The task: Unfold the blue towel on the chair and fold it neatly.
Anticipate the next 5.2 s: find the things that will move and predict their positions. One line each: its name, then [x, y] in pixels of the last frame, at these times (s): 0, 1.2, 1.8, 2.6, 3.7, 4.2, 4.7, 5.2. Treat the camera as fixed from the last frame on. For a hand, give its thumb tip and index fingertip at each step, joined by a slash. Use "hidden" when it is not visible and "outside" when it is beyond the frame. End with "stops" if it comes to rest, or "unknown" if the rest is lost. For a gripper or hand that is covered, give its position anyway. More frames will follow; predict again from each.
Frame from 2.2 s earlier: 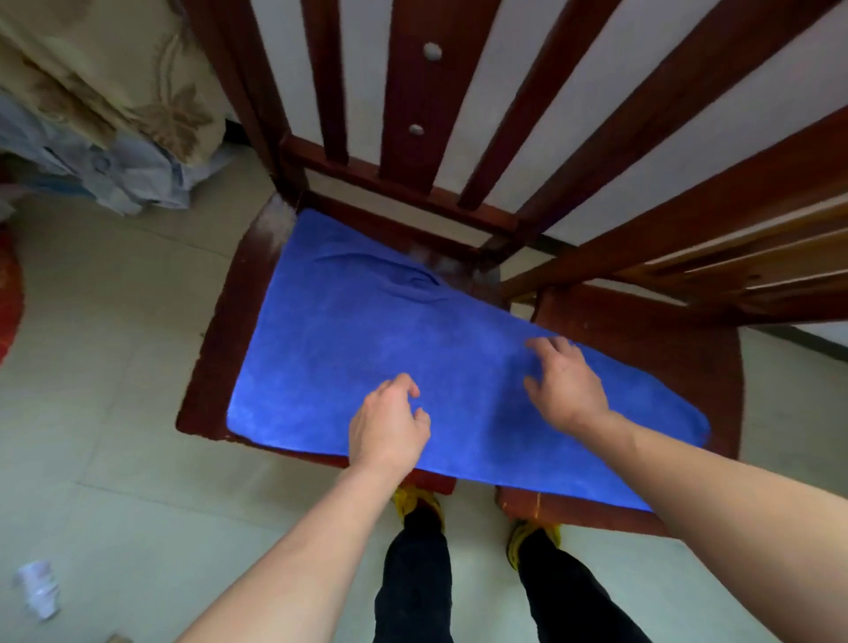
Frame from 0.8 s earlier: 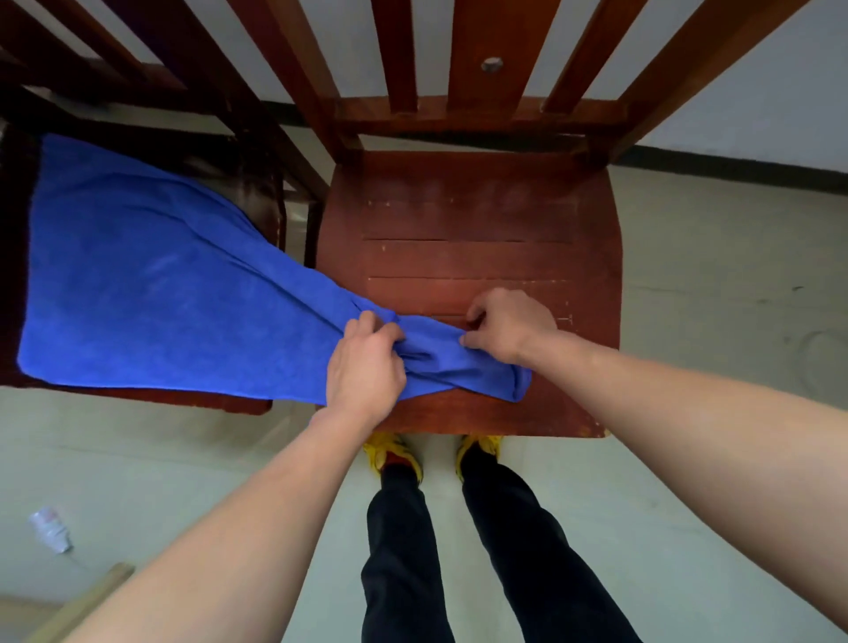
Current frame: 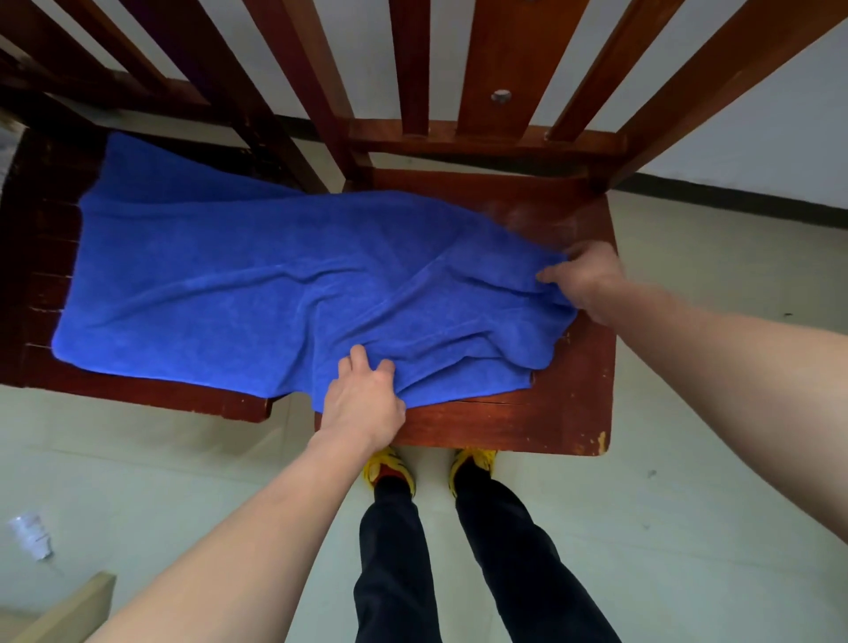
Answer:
blue towel: [311, 285] [332, 304] [332, 304] [298, 326] [275, 296] [275, 296] [318, 288] [276, 296]
left hand: [392, 393]/[386, 366] [463, 368]/[467, 361] [81, 339]/[90, 322] [66, 344]/[46, 353] [149, 355]/[152, 347] [417, 425]/[416, 417] [530, 472]/[522, 447] [414, 474]/[412, 478]
right hand: [530, 270]/[559, 260] [563, 264]/[552, 239] [197, 241]/[193, 209] [131, 167]/[148, 151] [350, 341]/[373, 321] [564, 295]/[573, 290] [537, 208]/[560, 195] [471, 171]/[474, 141]

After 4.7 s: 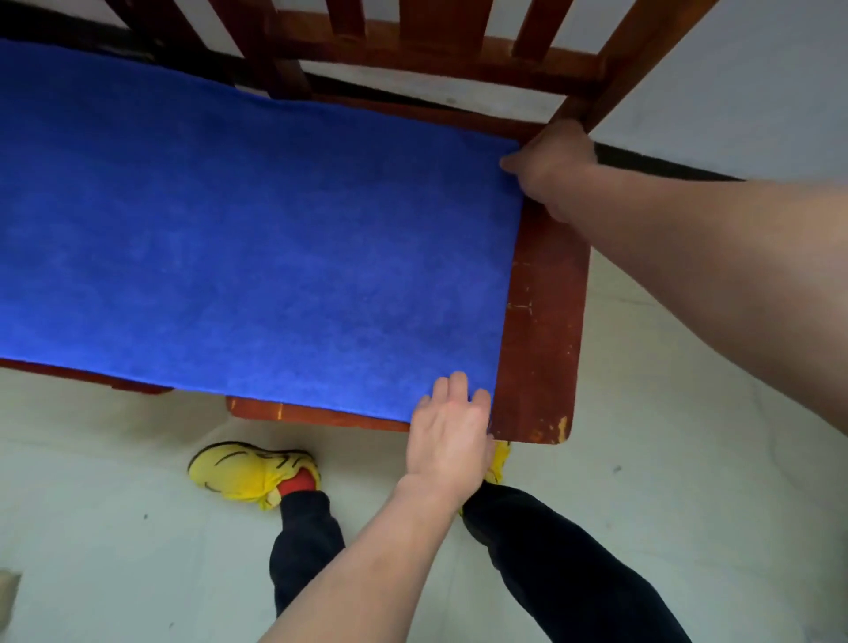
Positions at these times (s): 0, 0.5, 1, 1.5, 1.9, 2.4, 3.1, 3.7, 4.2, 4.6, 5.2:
blue towel: [245, 239] [169, 228] outside outside [9, 207] outside [26, 198] [39, 216] [50, 213] [96, 219] [90, 218]
left hand: [479, 461]/[471, 431] [324, 455]/[318, 458] outside outside outside [19, 325]/outside [112, 366]/[88, 367] [132, 358]/[146, 397] [170, 363]/[182, 368] [135, 404]/[128, 402] outside
right hand: [503, 155]/[531, 145] [408, 62]/[410, 15] outside outside outside [115, 83]/[138, 74] [169, 93]/[195, 87] [179, 119]/[191, 94] [160, 102]/[179, 92] [196, 95]/[215, 72] [181, 121]/[224, 97]

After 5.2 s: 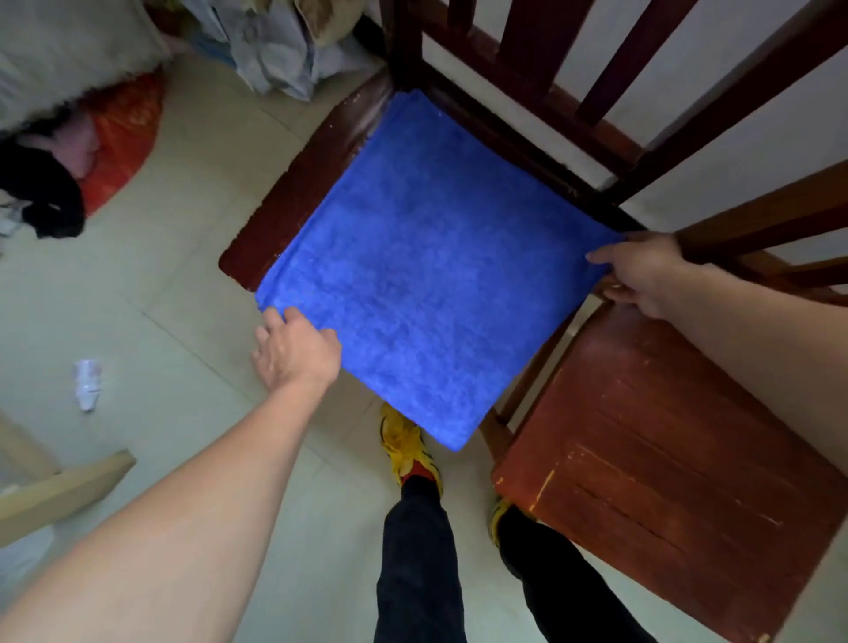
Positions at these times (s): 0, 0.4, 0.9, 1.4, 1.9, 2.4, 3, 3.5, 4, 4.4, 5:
blue towel: [431, 265] [426, 268] [435, 269] [386, 250] [399, 241] [399, 241] [399, 241] [365, 286] [371, 247] [385, 249] [376, 255]
left hand: [321, 328]/[289, 318] [447, 393]/[433, 394] [456, 445]/[451, 442] [275, 334]/[276, 336] [312, 273]/[310, 266] [378, 322]/[373, 317] [297, 274]/[266, 256] [251, 347]/[226, 343] [283, 192]/[286, 197] [342, 128]/[345, 139] [321, 233]/[330, 233]
right hand: [584, 256]/[609, 241] [574, 248]/[590, 249] [601, 208]/[617, 214] [451, 86]/[462, 92] [372, 147]/[372, 152] [427, 183]/[422, 183] [397, 304]/[405, 313] [338, 374]/[337, 387] [407, 269]/[399, 266] [467, 200]/[464, 204] [413, 261]/[406, 264]

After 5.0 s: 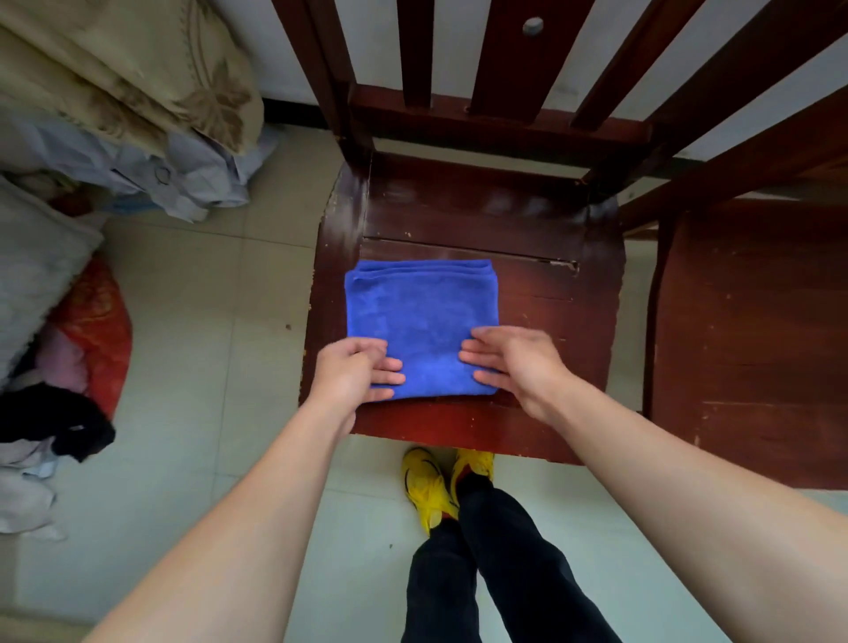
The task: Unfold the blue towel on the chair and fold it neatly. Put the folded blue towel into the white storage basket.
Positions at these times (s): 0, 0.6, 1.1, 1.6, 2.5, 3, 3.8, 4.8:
blue towel: [421, 329] [424, 326] [437, 353] [444, 353] [442, 392] [496, 571] hidden hidden
left hand: [382, 352]/[389, 347] [389, 334]/[369, 346] [369, 360]/[388, 370] [415, 353]/[416, 327] [410, 411]/[411, 379] outside unknown
right hand: [480, 331]/[472, 335] [471, 333]/[475, 344] [504, 374]/[496, 372] [487, 359]/[475, 351] [485, 418]/[477, 363] outside unknown

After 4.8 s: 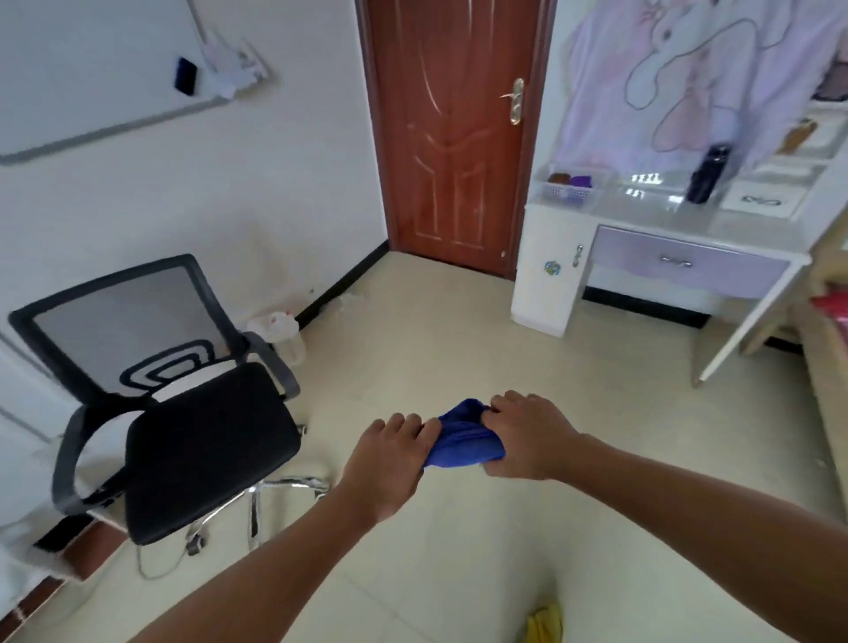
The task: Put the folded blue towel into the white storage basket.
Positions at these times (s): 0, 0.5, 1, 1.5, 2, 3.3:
blue towel: [462, 435] [538, 297] [556, 226] [587, 191] [612, 158] [595, 183]
left hand: [408, 481]/[425, 440] [508, 302]/[511, 291] [540, 228]/[543, 219] [574, 186]/[578, 188] [598, 159]/[601, 161] [597, 182]/[595, 190]
right hand: [486, 456]/[488, 428] [568, 311]/[558, 284] [572, 236]/[569, 220] [604, 192]/[601, 183] [626, 145]/[622, 141] [598, 180]/[590, 180]

